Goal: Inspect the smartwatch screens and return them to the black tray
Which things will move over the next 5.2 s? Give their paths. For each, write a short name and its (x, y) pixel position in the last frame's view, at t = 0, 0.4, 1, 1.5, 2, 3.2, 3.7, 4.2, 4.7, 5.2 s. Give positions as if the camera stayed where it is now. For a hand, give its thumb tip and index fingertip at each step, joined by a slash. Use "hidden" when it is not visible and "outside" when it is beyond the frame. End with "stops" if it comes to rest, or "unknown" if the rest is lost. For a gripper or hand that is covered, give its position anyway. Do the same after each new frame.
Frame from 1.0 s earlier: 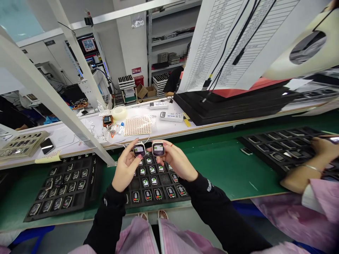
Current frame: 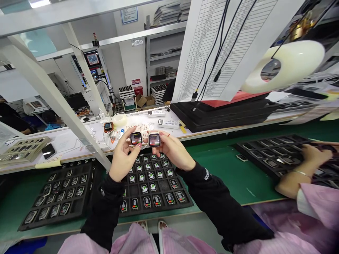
smartwatch with silver case: (136, 138) (137, 137) (137, 136) (136, 138) (134, 170) (144, 178) (147, 181) (147, 179) (135, 158) (120, 122)
smartwatch with silver case: (154, 140) (152, 139) (152, 137) (152, 138) (158, 158) hidden hidden hidden (163, 186) (163, 186)
clear screen protective film: hidden hidden hidden hidden hidden (144, 178) (147, 180) (148, 178) (162, 170) (166, 180)
left hand: (142, 144)/(136, 127) (143, 142)/(137, 127) (143, 142)/(136, 126) (142, 144)/(136, 128) (138, 173)/(132, 161) (151, 186)/(142, 170) (152, 191)/(146, 172) (153, 188)/(146, 171) (139, 164)/(133, 149) (127, 128)/(113, 110)
right hand: (158, 134)/(149, 134) (153, 147)/(147, 133) (153, 143)/(148, 132) (153, 143)/(147, 132) (158, 164)/(156, 154) (150, 182)/(148, 176) (151, 180)/(148, 182) (152, 181)/(150, 184) (171, 171)/(170, 173) (173, 182)/(172, 183)

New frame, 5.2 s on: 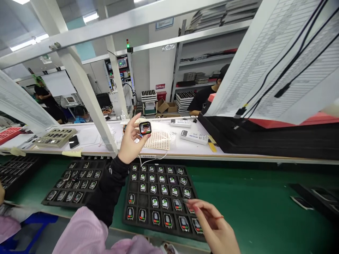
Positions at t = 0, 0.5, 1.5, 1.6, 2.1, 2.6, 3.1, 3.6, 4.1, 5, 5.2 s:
smartwatch with silver case: (145, 128) (144, 124) (148, 121) (148, 122) (146, 121) (140, 119) (137, 118) (138, 123) (163, 173) (165, 192) (166, 193)
clear screen protective film: (186, 202) (183, 200) (185, 199) (185, 200) (187, 203) (185, 206) (184, 207) (180, 205) (185, 193) (166, 191) (166, 193)
left hand: (152, 135)/(140, 114) (150, 131)/(137, 109) (153, 130)/(148, 111) (153, 130)/(149, 112) (152, 130)/(147, 113) (147, 126)/(140, 108) (143, 126)/(137, 107) (143, 128)/(138, 112) (167, 181)/(162, 162) (169, 201)/(167, 181) (170, 201)/(168, 182)
right hand: (195, 207)/(193, 207) (192, 205)/(190, 205) (195, 205)/(192, 204) (195, 205)/(192, 205) (195, 208)/(192, 208) (194, 212)/(192, 211) (192, 212)/(190, 211) (190, 212)/(188, 205) (190, 193)/(187, 192) (169, 188)/(170, 190) (170, 189)/(171, 192)

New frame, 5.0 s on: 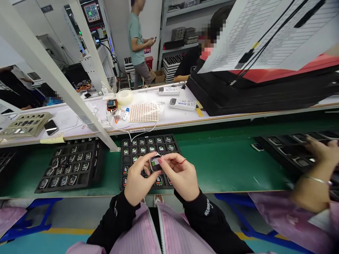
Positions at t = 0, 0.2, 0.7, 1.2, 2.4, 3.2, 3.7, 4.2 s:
smartwatch with silver case: (155, 164) (156, 164) (153, 165) (152, 164) (158, 166) (162, 170) (162, 184) (159, 185)
left hand: (160, 171)/(156, 153) (160, 171)/(157, 154) (156, 171)/(154, 154) (157, 174)/(150, 153) (158, 172)/(159, 156) (162, 178)/(162, 160) (165, 194)/(161, 174) (161, 193)/(155, 173)
right hand: (159, 159)/(160, 161) (160, 161)/(161, 162) (157, 160)/(157, 162) (160, 160)/(154, 157) (162, 166)/(154, 158) (170, 168)/(160, 162) (167, 182)/(158, 178) (164, 182)/(153, 178)

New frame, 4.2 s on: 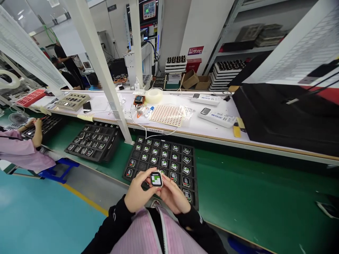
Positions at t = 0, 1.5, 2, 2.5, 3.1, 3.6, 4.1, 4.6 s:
smartwatch with silver case: (156, 179) (166, 181) (163, 178) (160, 175) (158, 171) (155, 169) (143, 164) hidden
left hand: (156, 187)/(156, 168) (164, 189)/(168, 172) (160, 185)/(165, 169) (158, 182)/(164, 166) (156, 178)/(162, 163) (154, 175)/(159, 161) (144, 167)/(145, 160) (150, 167)/(152, 162)
right hand: (162, 178)/(153, 172) (170, 181)/(160, 174) (165, 180)/(159, 171) (163, 176)/(157, 169) (160, 172)/(156, 166) (159, 167)/(153, 164) (170, 171)/(167, 172) (166, 171)/(165, 169)

